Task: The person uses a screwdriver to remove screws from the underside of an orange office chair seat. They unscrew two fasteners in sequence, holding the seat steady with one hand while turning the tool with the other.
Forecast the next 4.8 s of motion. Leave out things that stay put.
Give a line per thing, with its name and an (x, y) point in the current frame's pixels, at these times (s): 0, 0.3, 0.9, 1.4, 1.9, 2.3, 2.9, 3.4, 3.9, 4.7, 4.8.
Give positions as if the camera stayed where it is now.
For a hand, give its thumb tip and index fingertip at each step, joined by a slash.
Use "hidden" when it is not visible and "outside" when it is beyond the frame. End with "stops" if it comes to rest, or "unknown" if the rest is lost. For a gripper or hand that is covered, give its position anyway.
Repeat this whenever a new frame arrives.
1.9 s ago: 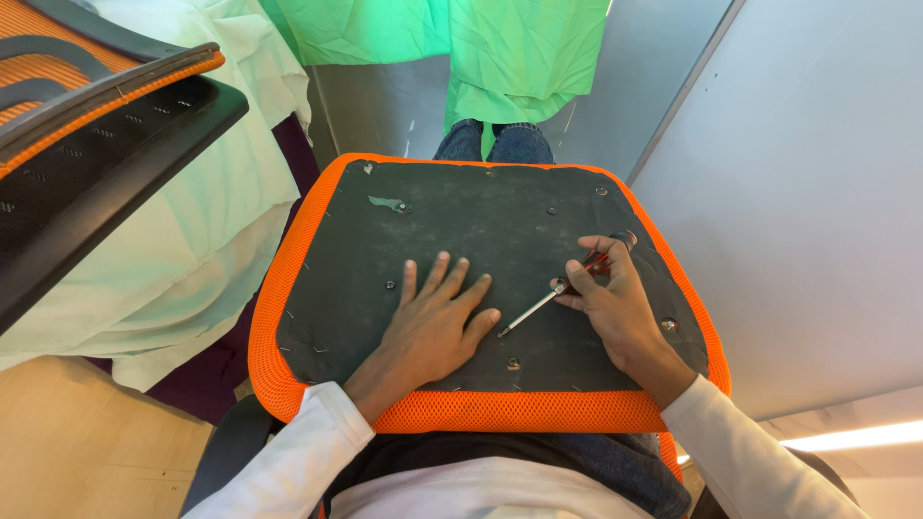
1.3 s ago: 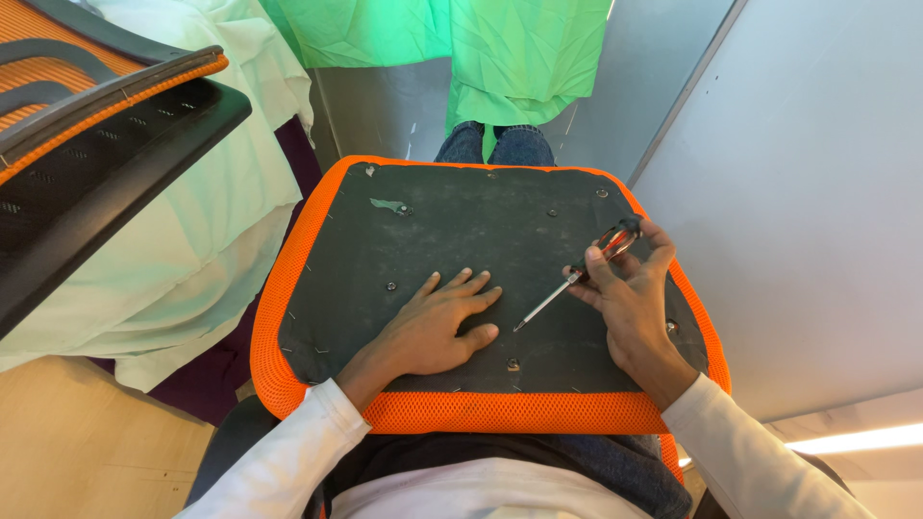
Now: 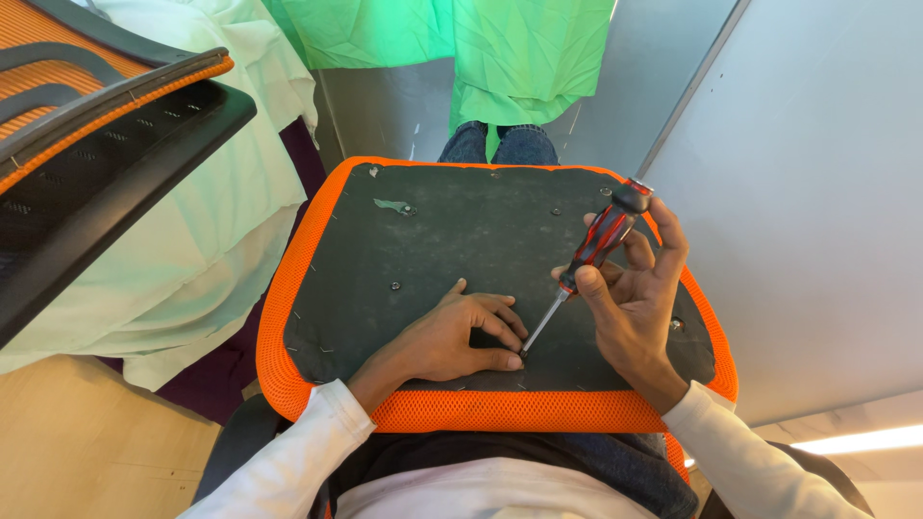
red and black screwdriver: (588, 257) (582, 257) (543, 260) (564, 258) (556, 254) (556, 262) (560, 257) (562, 262) (554, 259) (546, 257) (546, 257)
left hand: (516, 370)/(515, 362) (518, 370)/(516, 362) (531, 363)/(530, 345) (532, 356)/(526, 341) (526, 355)/(535, 333) (525, 355)/(518, 350) (534, 364)/(512, 348) (535, 357)/(526, 352) (532, 355)/(520, 351) (535, 351)/(535, 344) (532, 355)/(524, 350)
right hand: (581, 266)/(651, 201) (572, 279)/(640, 205) (539, 311)/(561, 237) (542, 302)/(555, 249) (549, 286)/(548, 246) (536, 309)/(541, 252) (539, 301)/(546, 249) (536, 306)/(541, 255) (536, 305)/(539, 252) (550, 297)/(535, 259) (536, 308)/(529, 264)

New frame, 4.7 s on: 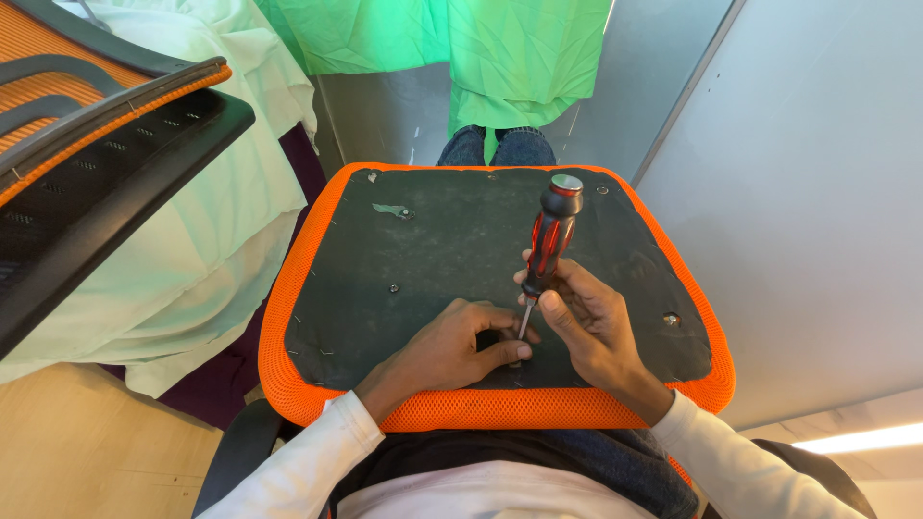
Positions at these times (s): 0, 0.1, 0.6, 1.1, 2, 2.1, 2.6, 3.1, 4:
right hand: (548, 300)/(533, 262) (534, 310)/(527, 267) (535, 305)/(526, 272) (551, 297)/(553, 261) (543, 301)/(545, 268) stops

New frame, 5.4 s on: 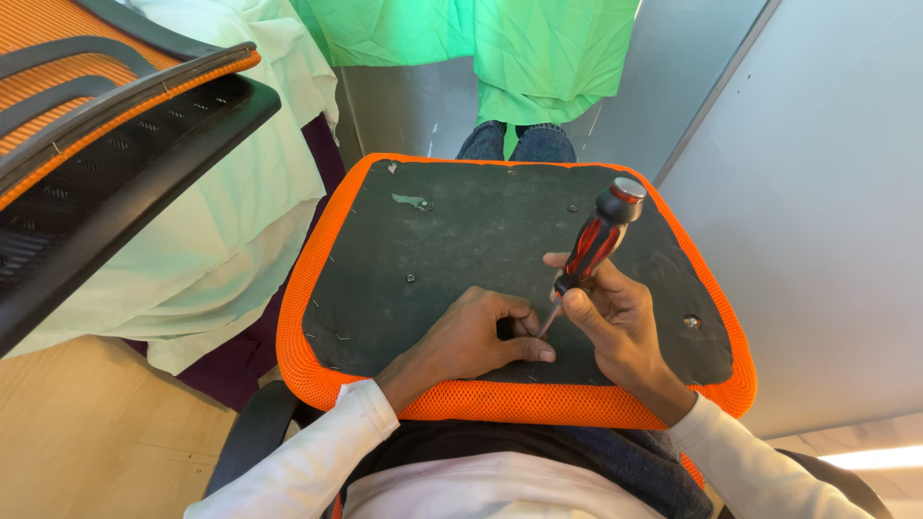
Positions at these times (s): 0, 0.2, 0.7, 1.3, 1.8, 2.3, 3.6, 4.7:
red and black screwdriver: (584, 259) (570, 256) (575, 259) (569, 255) (575, 257) (579, 257) (560, 252) (565, 249)
left hand: (548, 358)/(531, 347) (549, 358)/(547, 347) (551, 358)/(543, 346) (546, 353)/(544, 346) (546, 351)/(540, 347) (546, 355)/(540, 347) (544, 354)/(540, 350) (548, 347)/(548, 337)
right hand: (569, 296)/(553, 263) (570, 293)/(562, 269) (567, 296)/(547, 272) (568, 295)/(570, 251) (569, 293)/(563, 261) (565, 297)/(563, 261) (557, 301)/(562, 253) (577, 282)/(571, 237)

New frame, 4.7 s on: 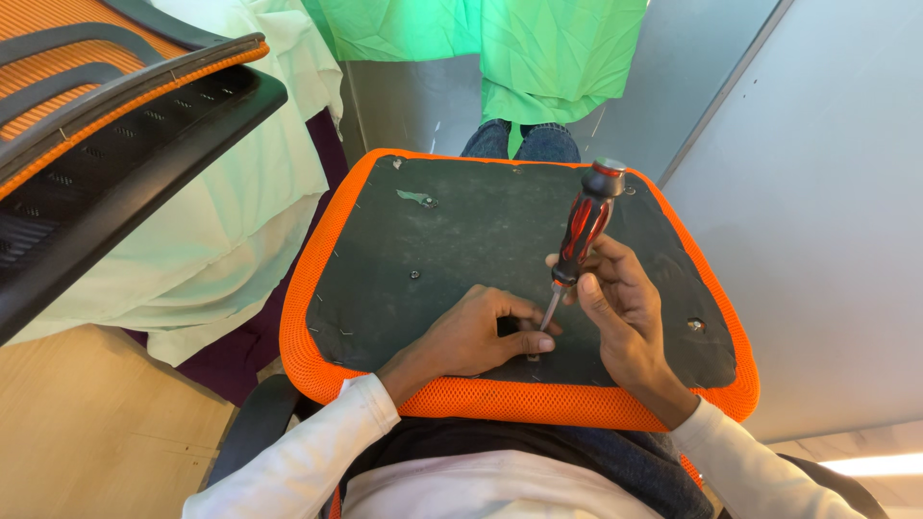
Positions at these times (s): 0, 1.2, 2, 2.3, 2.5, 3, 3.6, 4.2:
red and black screwdriver: (574, 248) (577, 255) (578, 260) (578, 257) (578, 259) (546, 256) (572, 256) (552, 254)
left hand: (555, 346)/(555, 336) (551, 355)/(545, 343) (546, 345)/(555, 349) (547, 350)/(553, 346) (547, 366)/(545, 353) (537, 348)/(554, 346) (541, 366)/(553, 346) (541, 361)/(555, 348)
right hand: (586, 282)/(580, 236) (581, 289)/(574, 258) (584, 292)/(562, 264) (573, 294)/(561, 268) (576, 295)/(563, 268) (571, 302)/(560, 264) (572, 296)/(555, 273) (573, 294)/(562, 274)

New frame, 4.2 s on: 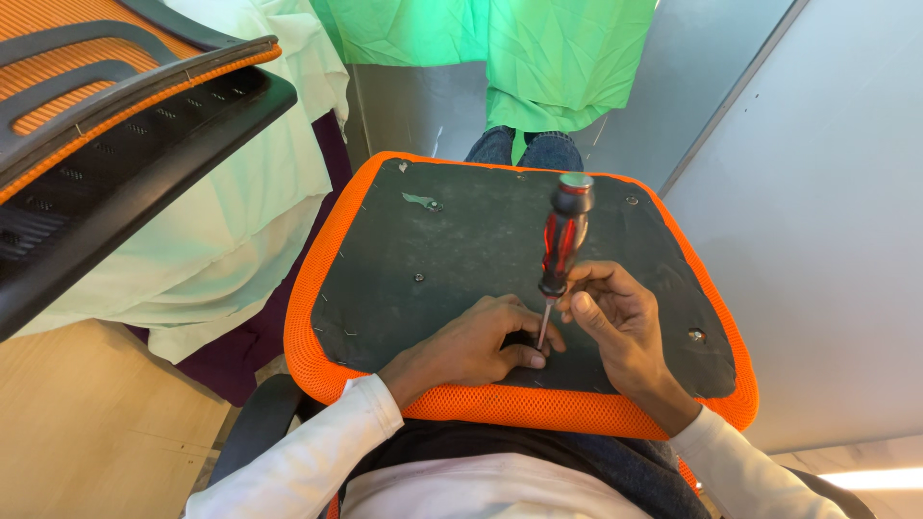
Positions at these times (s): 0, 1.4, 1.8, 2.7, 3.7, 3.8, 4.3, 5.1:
red and black screwdriver: (558, 259) (584, 264) (590, 261) (595, 267) (601, 264) (602, 264) (594, 260) (592, 260)

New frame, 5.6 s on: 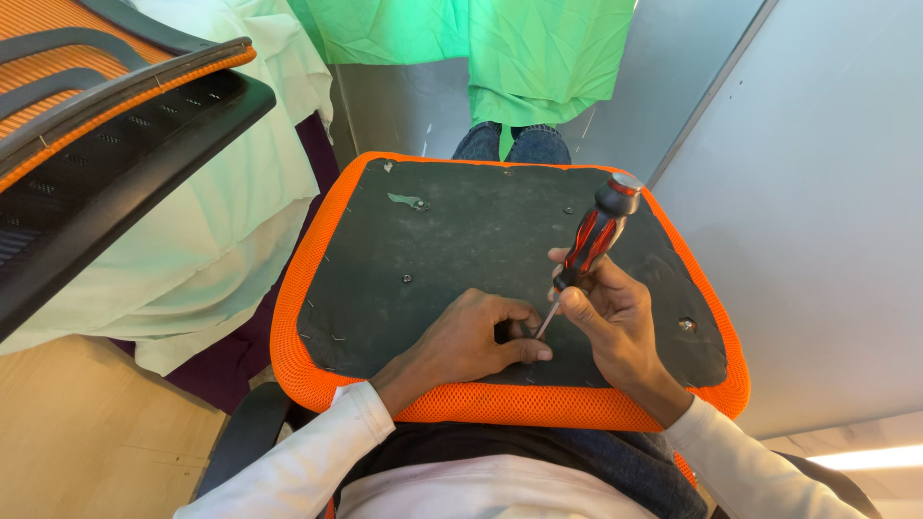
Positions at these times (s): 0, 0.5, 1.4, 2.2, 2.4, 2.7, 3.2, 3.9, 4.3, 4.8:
red and black screwdriver: (583, 255) (576, 255) (550, 259) (574, 255) (573, 256) (561, 252) (571, 251) stops
left hand: (547, 360)/(534, 346) (543, 358)/(530, 348) (546, 354)/(553, 336) (542, 352)/(541, 340) (546, 344)/(557, 326) (544, 349)/(545, 333) (542, 346)/(551, 330) (543, 346)/(561, 325) stops
right hand: (564, 294)/(554, 260) (557, 302)/(551, 261) (561, 298)/(550, 270) (570, 292)/(543, 270) (576, 287)/(538, 271) (568, 293)/(546, 261) (568, 290)/(554, 255) (579, 285)/(558, 260) (576, 282)/(557, 262) (577, 282)/(563, 255)

